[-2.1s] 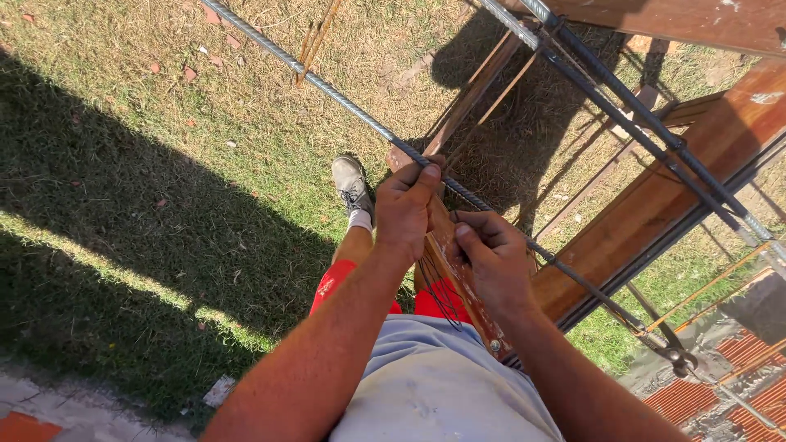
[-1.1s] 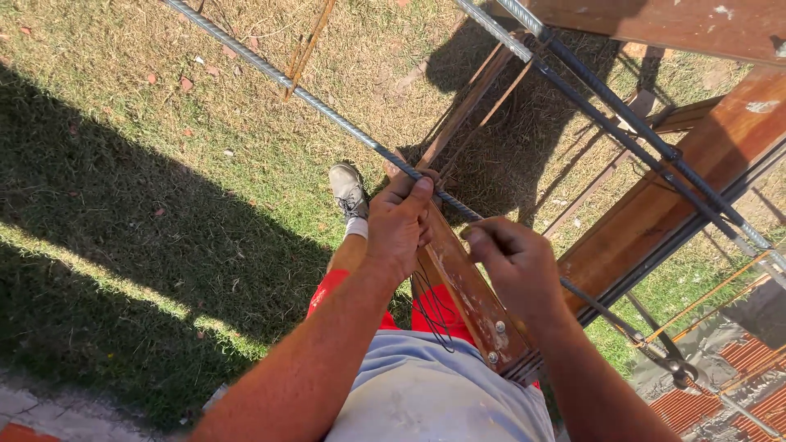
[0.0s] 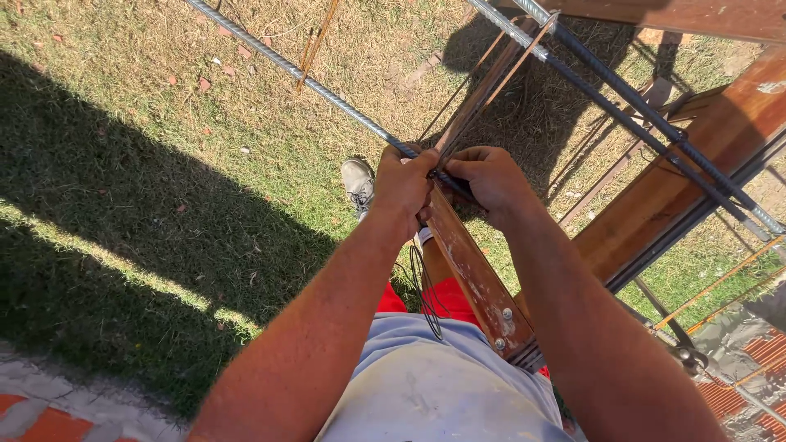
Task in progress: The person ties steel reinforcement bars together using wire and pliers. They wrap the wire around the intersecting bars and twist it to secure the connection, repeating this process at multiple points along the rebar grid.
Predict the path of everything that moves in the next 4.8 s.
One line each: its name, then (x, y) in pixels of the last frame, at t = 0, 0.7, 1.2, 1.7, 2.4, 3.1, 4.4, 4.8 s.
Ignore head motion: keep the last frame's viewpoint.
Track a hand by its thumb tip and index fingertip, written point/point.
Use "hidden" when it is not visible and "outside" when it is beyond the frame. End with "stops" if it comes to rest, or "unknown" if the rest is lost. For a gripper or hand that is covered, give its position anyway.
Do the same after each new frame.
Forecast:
thin dark tie wire: (422, 268) (421, 266) (442, 266) (433, 266) (392, 257) (384, 201) (446, 248) (448, 246)
left hand: (434, 150)/(423, 152) (433, 152)/(428, 155) (433, 155)/(435, 158) (438, 152)/(438, 159) (430, 158)/(428, 164) (418, 173)/(408, 173) (410, 178)/(421, 167) (412, 173)/(423, 167)
right hand: (445, 164)/(443, 169) (468, 158)/(460, 155) (454, 191)/(455, 164) (448, 181)/(442, 159) (423, 173)/(446, 180) (423, 174)/(432, 184) (449, 191)/(442, 179) (441, 193)/(436, 187)

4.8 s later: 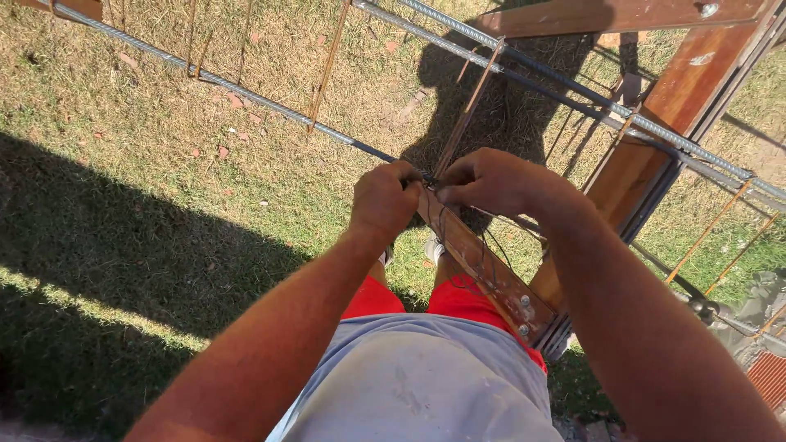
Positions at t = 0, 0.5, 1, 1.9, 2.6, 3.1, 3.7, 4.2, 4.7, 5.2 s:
thin dark tie wire: (457, 233) (471, 258) (447, 205) (470, 214) (442, 198) (431, 247) (444, 254) (446, 219) (445, 253) (446, 250)
left hand: (416, 179)/(424, 173) (420, 178)/(425, 172) (417, 183)/(425, 178) (417, 180)/(427, 179) (449, 128)/(447, 136) (417, 129)/(430, 131) (436, 167)/(458, 151) (411, 167)/(467, 173) (412, 179)/(454, 178) (431, 188)/(459, 170)
right hand: (441, 184)/(437, 184) (423, 204)/(434, 187) (454, 192)/(445, 178) (462, 188)/(450, 180) (454, 204)/(445, 185) (459, 201)/(454, 190) (434, 216)/(443, 186) (432, 208)/(441, 189) (398, 190)/(443, 194) (426, 192)/(439, 185)

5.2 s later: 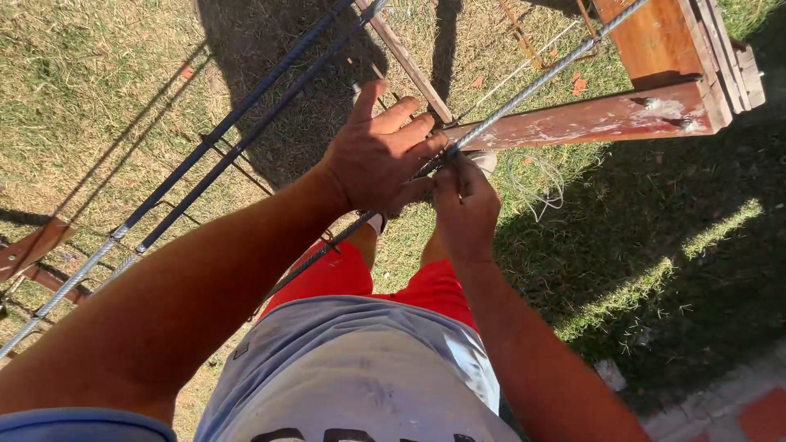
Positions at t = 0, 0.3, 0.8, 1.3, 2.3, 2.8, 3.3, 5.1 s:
thin dark tie wire: (522, 184) (524, 182) (516, 184) (499, 183) (517, 159) (450, 195) (445, 208) (453, 214)
left hand: (444, 180)/(442, 136) (431, 175)/(445, 145) (424, 200)/(432, 149) (444, 171)/(440, 154) (446, 180)/(436, 151) (449, 152)/(439, 152) (445, 189)/(433, 162) (452, 170)/(435, 155)
right hand: (447, 173)/(448, 153) (439, 177)/(447, 162) (432, 175)/(430, 170) (430, 175)/(428, 173) (481, 180)/(482, 174) (452, 191)/(447, 210) (463, 188)/(455, 192) unknown

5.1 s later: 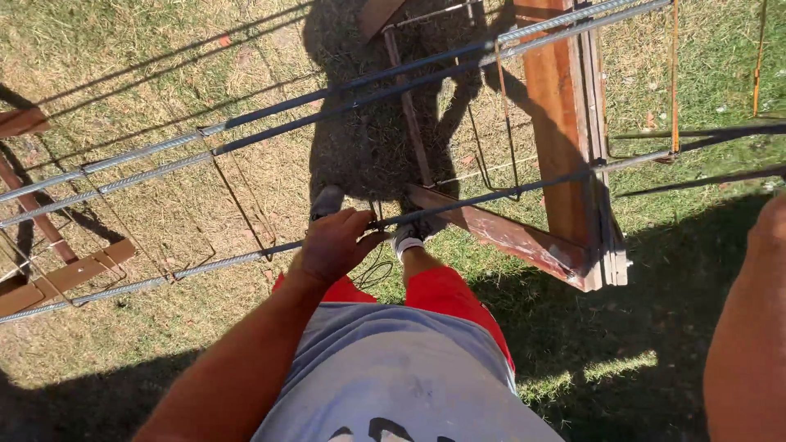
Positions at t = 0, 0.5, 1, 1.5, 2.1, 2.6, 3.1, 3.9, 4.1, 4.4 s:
long steel tying pliers: hidden (720, 431) (495, 345) (478, 339) (469, 337) (423, 321) (441, 337) (424, 338) (436, 333) (453, 328)
thin dark tie wire: (375, 262) (375, 262) (375, 262) (375, 262) (369, 280) (342, 278) (341, 269) (346, 262) (347, 260) (355, 258)
left hand: (385, 235)/(377, 218) (385, 234)/(374, 225) (384, 236)/(384, 232) (405, 232)/(405, 227) (407, 234)/(402, 237) (384, 236)/(380, 235) (380, 227)/(384, 229) (417, 404)/(448, 399) (446, 397)/(474, 393) (495, 396)/(505, 371)

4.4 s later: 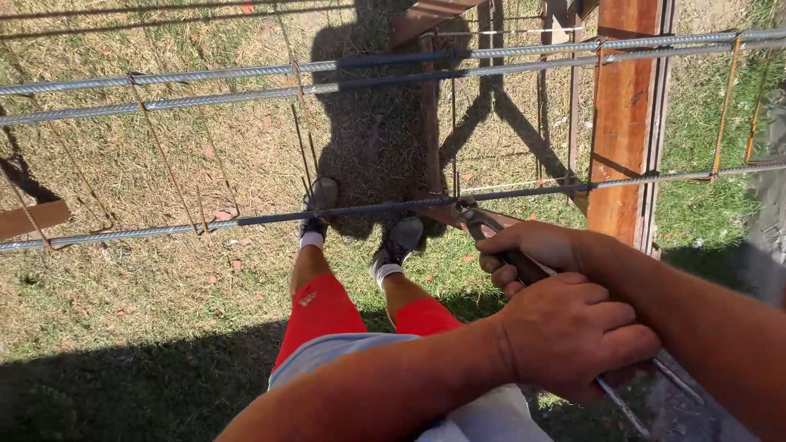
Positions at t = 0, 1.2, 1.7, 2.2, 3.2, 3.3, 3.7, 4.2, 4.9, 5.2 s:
long steel tying pliers: (559, 304) (524, 289) (520, 288) (519, 300) (509, 302) (512, 303) (518, 300) (509, 306) stops
thin dark tie wire: (421, 236) (518, 188) (483, 215) (496, 214) (473, 184) (474, 185) (485, 217) (502, 225) (459, 242) (463, 241)
left hand: (626, 366)/(650, 338) (629, 369)/(607, 364) (623, 406)/(609, 414) (609, 415)/(618, 419) (493, 319)/(494, 354) (594, 395)/(620, 402) (592, 383)/(573, 376) (602, 393)/(580, 393) (584, 400)/(579, 403) (592, 409)/(611, 400)
right hand: (476, 248)/(497, 265) (461, 250)/(473, 265) (464, 224)/(477, 243) (466, 257)/(474, 266) (455, 251)/(462, 257) (454, 246)/(452, 253) (471, 225)/(467, 254) (458, 243)/(456, 259) (470, 241)/(455, 247) (469, 246)/(460, 253)

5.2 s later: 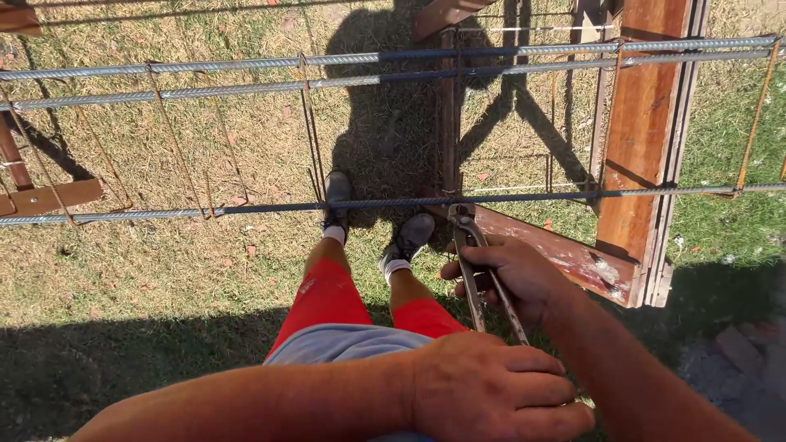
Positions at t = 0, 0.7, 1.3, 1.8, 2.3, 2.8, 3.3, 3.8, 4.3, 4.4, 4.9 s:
long steel tying pliers: (495, 313) (495, 308) (501, 308) (487, 309) (481, 310) (462, 320) (489, 320) (428, 335) (472, 368) (477, 380) outside
thin dark tie wire: (458, 242) (458, 241) (447, 254) (411, 233) (472, 190) (420, 244) (436, 248) (321, 279) (360, 328) (362, 358) outside
left hand: (561, 424)/(583, 417) (550, 424)/(601, 408) (598, 419)/(586, 409) (522, 347)/(516, 348) (541, 404)/(518, 410) (433, 423)/(436, 438) outside/(548, 409) outside/(462, 433) (178, 405)/(172, 403) (144, 369)/(152, 357) outside
right hand: (463, 248)/(455, 254) (467, 252)/(453, 250) (472, 249)/(470, 253) (439, 266)/(448, 283) (448, 244)/(443, 256) (445, 261)/(448, 276) (456, 242)/(445, 254) (393, 296)/(382, 286) (445, 362)/(443, 350) (457, 383)/(451, 372) outside

